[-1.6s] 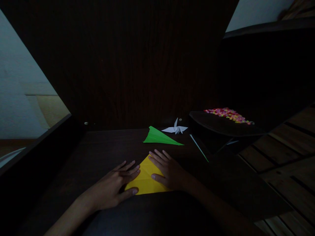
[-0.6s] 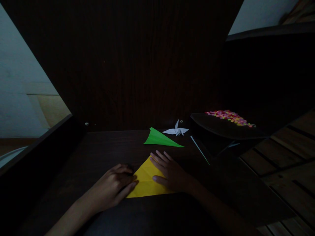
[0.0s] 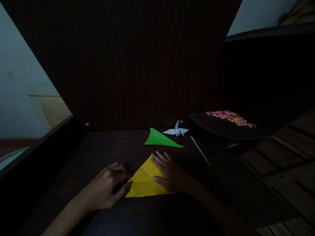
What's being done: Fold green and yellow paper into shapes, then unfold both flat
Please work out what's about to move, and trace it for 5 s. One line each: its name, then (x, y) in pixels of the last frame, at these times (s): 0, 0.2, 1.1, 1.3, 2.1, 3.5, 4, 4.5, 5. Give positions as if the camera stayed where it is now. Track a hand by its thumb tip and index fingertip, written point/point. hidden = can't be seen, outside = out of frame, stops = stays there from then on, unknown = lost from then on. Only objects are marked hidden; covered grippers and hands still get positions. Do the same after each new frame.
yellow folded paper: (150, 181) (149, 184) (146, 193) (147, 191) (149, 190) (152, 190) stops
left hand: (129, 183)/(132, 182) (128, 175)/(135, 173) (138, 191)/(147, 176) (139, 194)/(145, 176) (142, 198)/(153, 181) (146, 197)/(154, 179) (146, 196)/(151, 179) stops
right hand: (154, 180)/(150, 159) (153, 184)/(148, 162) (153, 191)/(149, 188) (158, 191)/(151, 185) (160, 188)/(149, 173) (152, 180)/(151, 160) (156, 171)/(155, 168) (155, 171)/(155, 169) (155, 171)/(153, 167)

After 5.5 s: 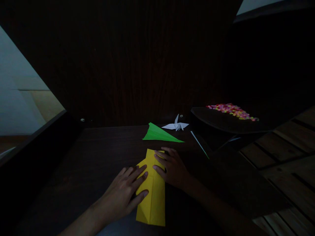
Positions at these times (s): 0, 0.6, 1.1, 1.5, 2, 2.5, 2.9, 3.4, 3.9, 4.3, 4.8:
left hand: (145, 192)/(151, 175) (146, 193)/(151, 171) (146, 193)/(150, 169) (146, 193)/(150, 169) (146, 192)/(150, 169) (145, 191)/(150, 169) (144, 194)/(149, 168) (145, 207)/(148, 167) (142, 234)/(147, 168) (145, 205)/(149, 169) (142, 196)/(149, 171)
right hand: (155, 165)/(152, 157) (156, 161)/(151, 152) (155, 165)/(150, 153) (153, 171)/(148, 160) (150, 171)/(149, 162) (146, 181)/(149, 161) (145, 189)/(148, 161) (143, 203)/(145, 163) (143, 223)/(144, 163) (145, 194)/(147, 159) (153, 168)/(150, 154)

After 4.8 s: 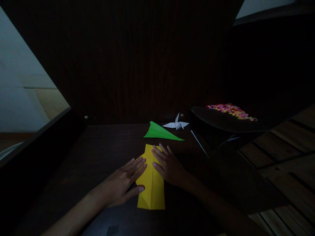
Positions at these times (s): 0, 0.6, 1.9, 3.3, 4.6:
yellow folded paper: (150, 176) (148, 176) (130, 146) (142, 162) (143, 162)
left hand: (143, 190)/(150, 167) (141, 170)/(139, 153) (122, 153)/(112, 142) (144, 186)/(151, 170) (148, 198)/(151, 167)
right hand: (154, 164)/(151, 151) (149, 175)/(151, 151) (157, 158)/(158, 143) (152, 169)/(146, 165) (156, 158)/(152, 147)

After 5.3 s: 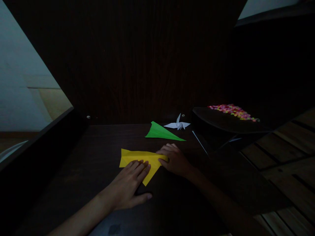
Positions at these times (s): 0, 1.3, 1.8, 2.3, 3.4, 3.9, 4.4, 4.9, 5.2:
left hand: (151, 197)/(152, 167) (148, 177)/(152, 163) (149, 177)/(150, 159) (148, 177)/(150, 159) (148, 178)/(146, 157) (147, 179)/(146, 158) (146, 180)/(141, 153) (145, 181)/(138, 153) (144, 182)/(136, 153)
right hand: (160, 159)/(155, 155) (154, 167)/(147, 162) (155, 169)/(147, 161) (154, 170)/(146, 158) (150, 173)/(147, 156) (150, 174)/(147, 156) (150, 176)/(150, 155) (152, 175)/(154, 153) (154, 175)/(156, 151)

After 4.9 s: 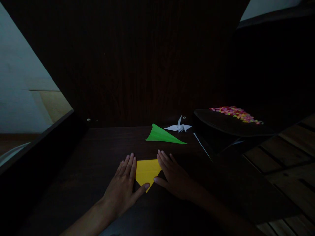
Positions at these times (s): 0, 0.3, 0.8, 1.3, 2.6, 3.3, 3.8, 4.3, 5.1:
yellow folded paper: (147, 170) (147, 171) (146, 171) (146, 171) (146, 171) (146, 171) (145, 168) (148, 167) (146, 164)
left hand: (146, 186)/(138, 157) (145, 187)/(136, 156) (144, 187)/(141, 160) (143, 192)/(142, 159) (141, 194)/(148, 164) (140, 182)/(147, 164) (132, 172)/(144, 159) (135, 167)/(139, 153) (134, 166)/(139, 163)
right hand: (153, 180)/(155, 157) (155, 180)/(157, 155) (161, 166)/(159, 151) (163, 169)/(154, 162) (159, 173)/(154, 168) (159, 170)/(153, 165) (158, 169)/(152, 164) (160, 164)/(152, 158) (162, 161)/(156, 150)

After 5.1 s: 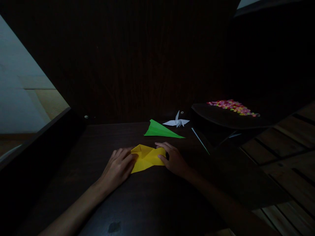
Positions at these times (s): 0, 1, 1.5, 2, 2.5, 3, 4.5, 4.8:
left hand: (133, 160)/(137, 158) (140, 166)/(147, 156) (142, 169)/(149, 158) (144, 169)/(149, 160) (150, 165)/(157, 150) (151, 165)/(158, 152) (150, 166)/(156, 156) (146, 161)/(152, 150)
right hand: (160, 155)/(154, 144) (161, 154)/(157, 143) (160, 155)/(155, 148) (159, 155)/(152, 152) (161, 160)/(154, 145) (163, 159)/(157, 150) (158, 159)/(151, 156) (157, 158)/(155, 158)

